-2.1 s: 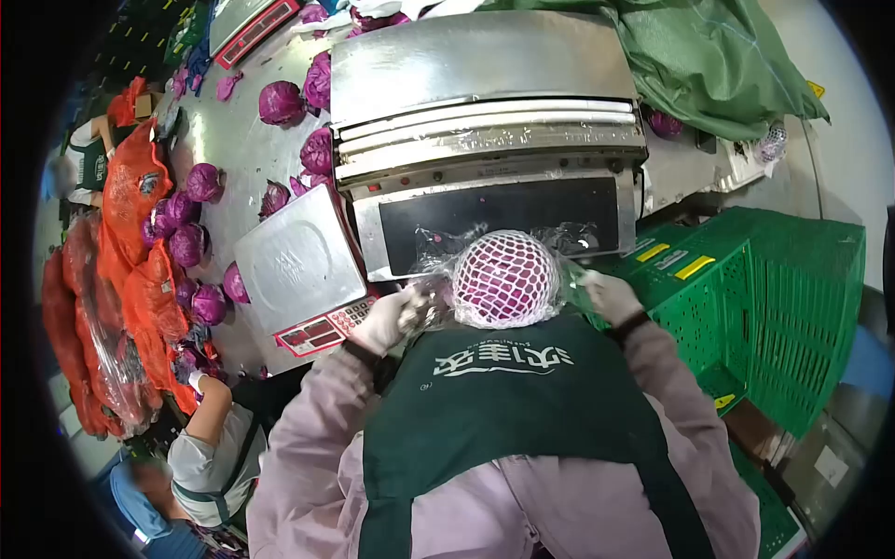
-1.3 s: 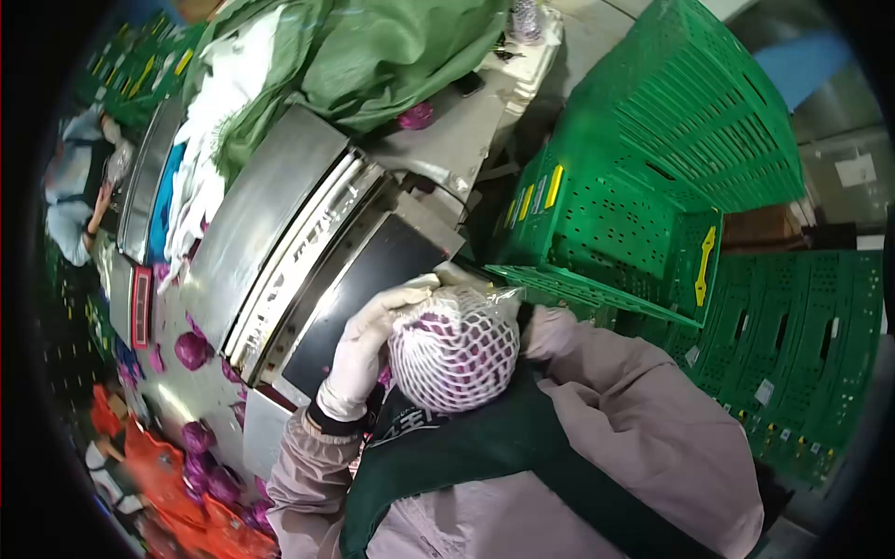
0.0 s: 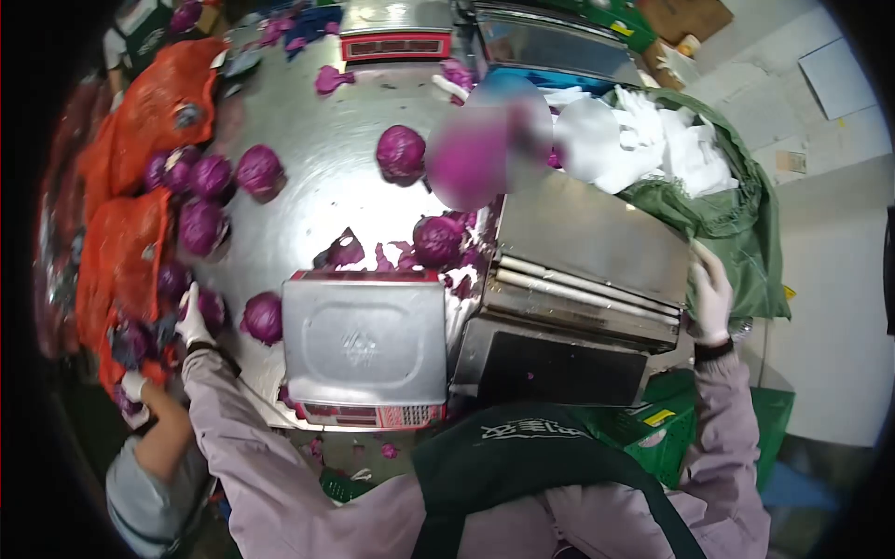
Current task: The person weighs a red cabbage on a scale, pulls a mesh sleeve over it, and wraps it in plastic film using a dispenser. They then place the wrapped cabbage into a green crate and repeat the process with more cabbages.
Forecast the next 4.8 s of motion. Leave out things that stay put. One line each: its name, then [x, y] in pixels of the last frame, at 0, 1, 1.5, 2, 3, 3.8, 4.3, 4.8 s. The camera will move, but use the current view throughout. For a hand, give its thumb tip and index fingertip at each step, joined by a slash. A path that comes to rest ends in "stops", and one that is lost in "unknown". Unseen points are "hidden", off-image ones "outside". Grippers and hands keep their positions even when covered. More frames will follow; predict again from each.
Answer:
red cabbage: [207, 307] [384, 352] [380, 345] [380, 345] [380, 345] [399, 373] [544, 431] [669, 271]
white foam mesh sleeve: hidden [722, 149] [627, 464] [460, 345] [504, 458] [397, 373] [548, 437] [672, 271]
left hand: [188, 285]/[178, 297] [408, 381]/[358, 334] [572, 441]/[563, 397] [465, 435]/[480, 414] [482, 475]/[511, 464] [354, 377]/[369, 361] [510, 436]/[530, 414] [684, 274]/[665, 236]
right hand: [696, 266]/[695, 247] [795, 165]/[797, 143] [573, 423]/[575, 419] [569, 439]/[550, 460] [546, 390]/[523, 407] [416, 335]/[406, 341] [565, 404]/[551, 392] [699, 274]/[676, 257]

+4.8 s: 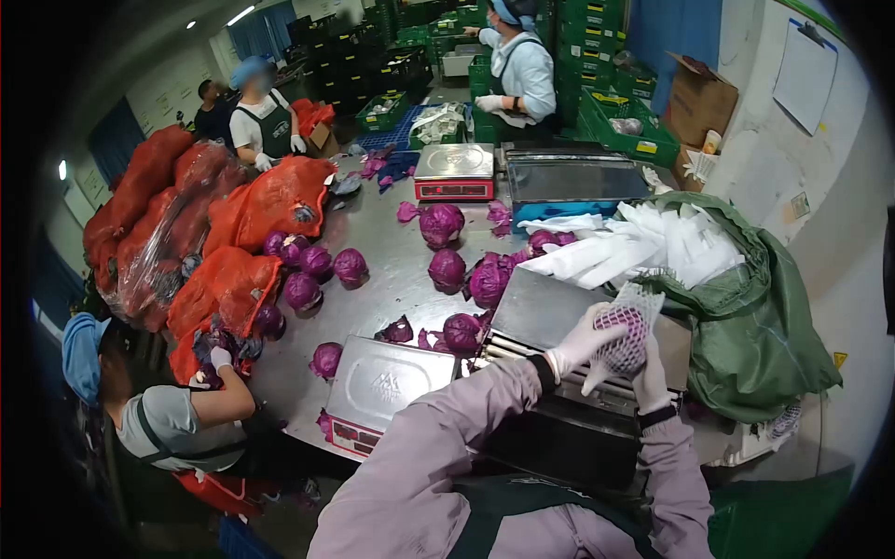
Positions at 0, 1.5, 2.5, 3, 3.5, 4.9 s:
red cabbage: [620, 337] [618, 333] [540, 470] [574, 512] [672, 526] hidden
white foam mesh sleeve: [621, 335] [618, 333] [540, 469] [574, 513] [672, 526] hidden
clear plastic film: hidden [609, 337] [537, 470] [579, 506] [672, 525] hidden
left hand: [622, 331]/[612, 307] [597, 351]/[617, 316] [488, 462]/[482, 470] [610, 477]/[622, 466] [634, 526]/[658, 495] [458, 249]/[443, 239]
right hand: [651, 335]/[631, 326] [630, 351]/[621, 334] [592, 497]/[588, 503] [572, 482]/[553, 474] [654, 515]/[673, 504] [632, 321]/[634, 305]

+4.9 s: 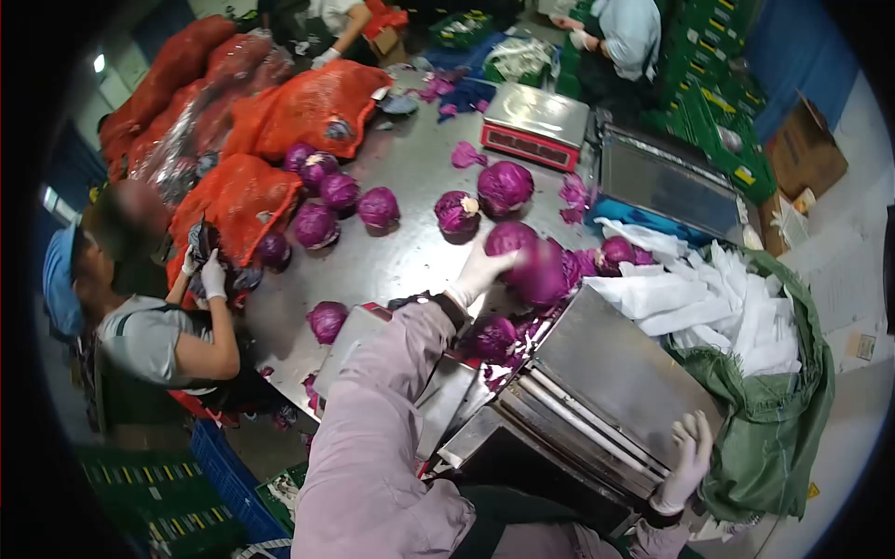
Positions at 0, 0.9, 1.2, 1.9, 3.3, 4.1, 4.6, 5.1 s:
red cabbage: [510, 246] [457, 507] [444, 508] [430, 512] [376, 456] [396, 397] [400, 401] [397, 408]
left hand: [526, 258]/[507, 229] [412, 492]/[449, 469] [421, 509]/[442, 484] [415, 526]/[432, 500] [330, 483]/[378, 462] [407, 424]/[363, 387] [407, 437]/[362, 399] [398, 446]/[350, 408]
right hand: [692, 435]/[700, 413] [489, 555]/[490, 544] [481, 558]/[481, 548] outside [476, 534]/[468, 521] [459, 508]/[456, 481] [483, 503]/[475, 490] [488, 509]/[481, 495]

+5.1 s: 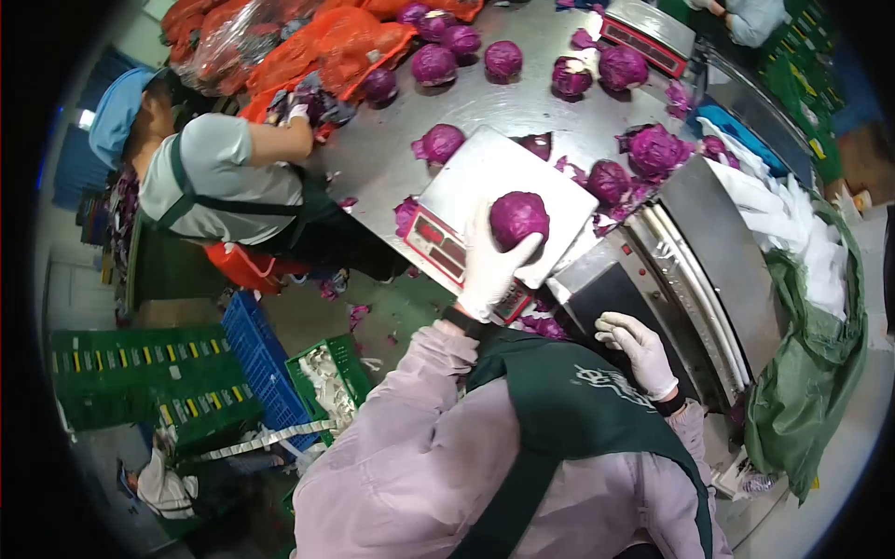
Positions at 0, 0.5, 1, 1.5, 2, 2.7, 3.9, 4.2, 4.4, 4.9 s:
red cabbage: [519, 221] [518, 223] [516, 221] [516, 221] [516, 221] [522, 227] [667, 391] [680, 387] [686, 396] [711, 398]
white foam mesh sleeve: hidden hidden [803, 137] [665, 405] [674, 411] [524, 224] [682, 395] [693, 397] [710, 388] [722, 391]
left hand: [532, 242]/[487, 193] [535, 212]/[507, 171] [585, 188]/[568, 152] [639, 324]/[637, 251] [581, 346]/[592, 338] [479, 212]/[481, 207] [678, 346]/[701, 355] [694, 346]/[706, 356] [697, 356]/[707, 364] [747, 366]/[762, 344]
right hand: [618, 328]/[608, 315] [764, 213]/[760, 207] [822, 131]/[828, 116] [644, 303]/[643, 299] [650, 303]/[629, 318] [570, 220]/[576, 209] [727, 370]/[716, 365] [704, 440]/[695, 419] [765, 366]/[751, 357] [725, 387]/[699, 366]

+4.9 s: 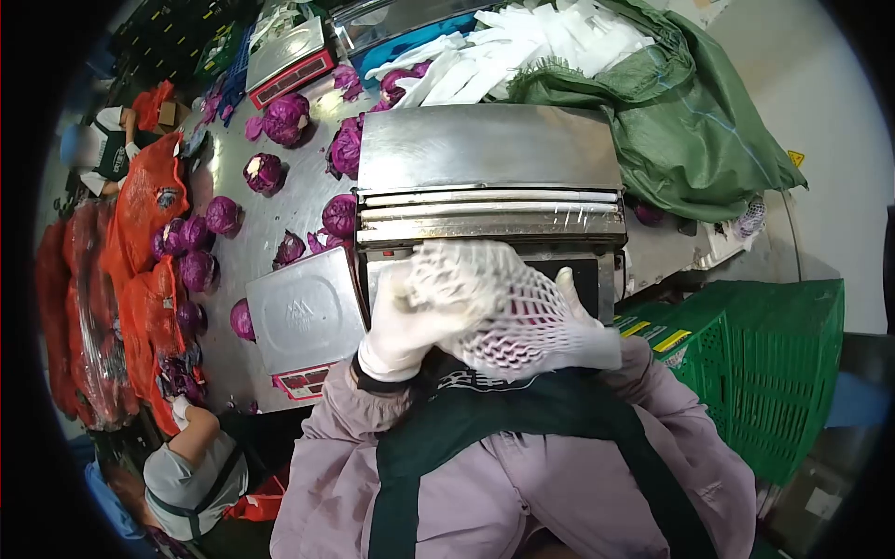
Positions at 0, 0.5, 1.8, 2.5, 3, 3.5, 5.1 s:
red cabbage: [510, 321] [487, 132] [483, 136] [504, 160] [493, 295] [459, 350] hidden
white foam mesh sleeve: [506, 310] [487, 141] [481, 145] [504, 161] [492, 296] [459, 350] hidden
clear plastic film: hidden hidden [489, 227] [495, 179] [497, 301] [455, 351] hidden
left hand: [455, 302]/[461, 253] [485, 136]/[466, 119] [418, 238]/[417, 244] [468, 201]/[468, 191] [410, 316]/[426, 326] [455, 349]/[457, 353] [231, 308]/[233, 315]
right hand: [545, 273]/[493, 292] [510, 120]/[505, 116] [570, 235]/[568, 242] [524, 202]/[506, 178] [571, 327]/[560, 324] [497, 336]/[498, 339] [660, 174]/[663, 160]

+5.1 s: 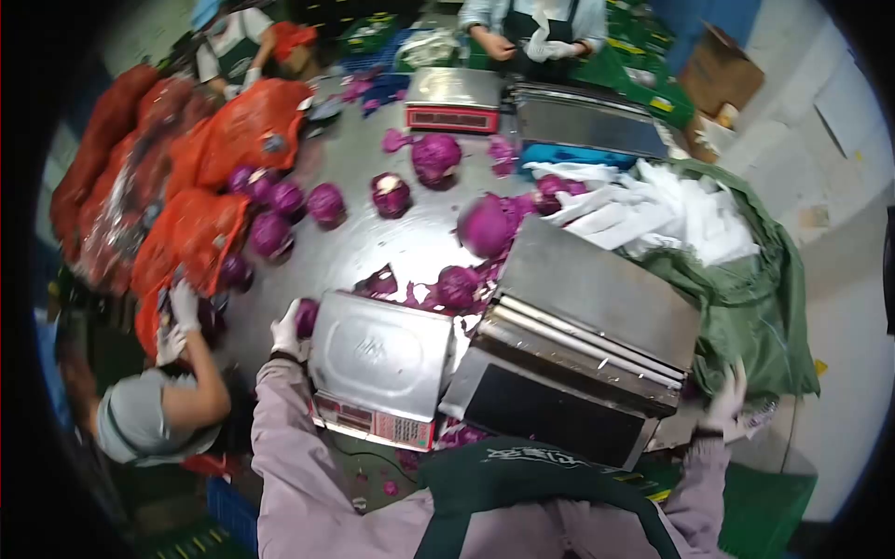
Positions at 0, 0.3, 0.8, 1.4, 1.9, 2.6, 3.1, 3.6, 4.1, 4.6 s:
red cabbage: [305, 317] [288, 305] [376, 346] [348, 381] [348, 381] [348, 381] [369, 375] [520, 400] [635, 301] [636, 304]
white foam mesh sleeve: hidden [567, 202] [636, 134] [606, 358] [588, 423] [438, 415] [367, 369] [517, 403] [631, 311] [633, 313]
left hand: [301, 305]/[294, 307] [279, 291]/[294, 293] [394, 360]/[351, 332] [471, 432]/[429, 379] [476, 461]/[515, 447] [361, 433]/[383, 424] [331, 374]/[341, 367] [449, 398]/[487, 383] [617, 317]/[610, 290] [651, 289]/[623, 261]
right hand: [727, 375]/[732, 363] [582, 211]/[570, 198] [645, 154]/[645, 141] [628, 358]/[637, 327] [612, 347]/[599, 329] [444, 429]/[424, 435] [379, 345]/[390, 350] [543, 379]/[520, 373] [661, 306]/[653, 297] [666, 292]/[665, 279]

